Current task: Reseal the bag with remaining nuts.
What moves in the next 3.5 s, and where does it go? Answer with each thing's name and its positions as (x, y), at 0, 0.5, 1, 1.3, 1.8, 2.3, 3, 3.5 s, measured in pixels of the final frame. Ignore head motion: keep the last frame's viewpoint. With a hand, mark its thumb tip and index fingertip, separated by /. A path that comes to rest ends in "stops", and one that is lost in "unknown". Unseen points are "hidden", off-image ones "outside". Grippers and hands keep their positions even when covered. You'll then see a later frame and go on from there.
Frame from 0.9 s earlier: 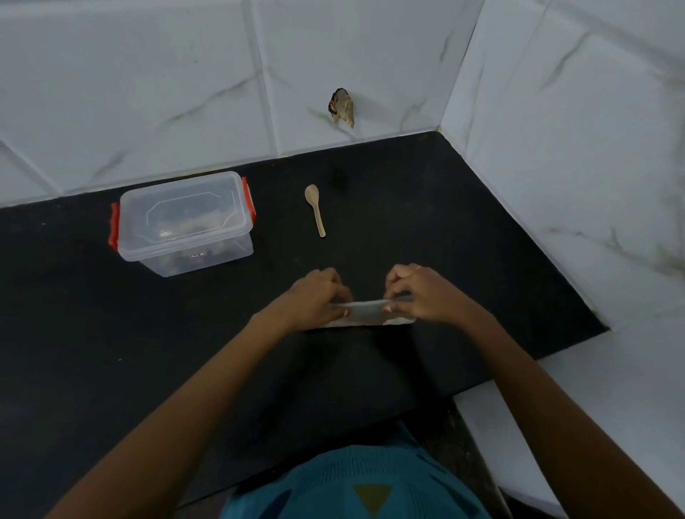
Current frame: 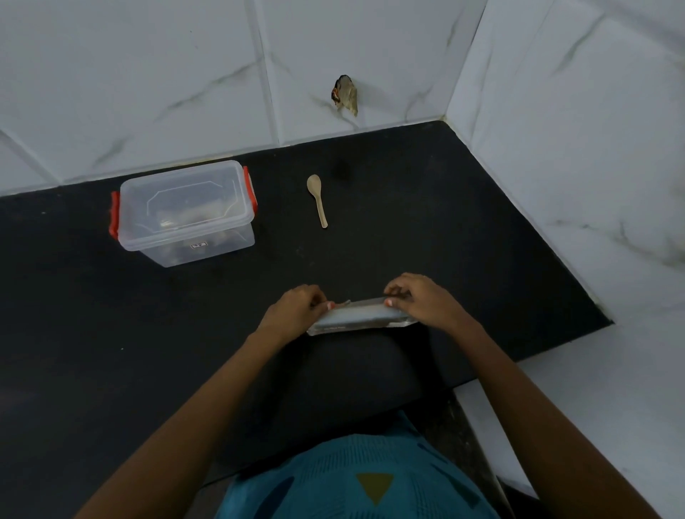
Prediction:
clear plastic bag of nuts: (362, 316) (360, 319) (365, 317) (363, 320) (364, 329) (378, 269) (376, 197) (377, 191)
left hand: (330, 304)/(325, 301) (324, 307)/(319, 299) (335, 308)/(335, 297) (332, 319)/(327, 313) (329, 328)/(321, 313) (346, 238)/(338, 234) (364, 162)/(351, 161) (367, 160)/(355, 155)
right hand: (386, 300)/(382, 292) (386, 303)/(385, 299) (385, 308)/(385, 304) (385, 320)/(383, 292) (383, 331)/(384, 309) (393, 277)/(390, 272) (382, 203)/(387, 207) (380, 192)/(386, 200)

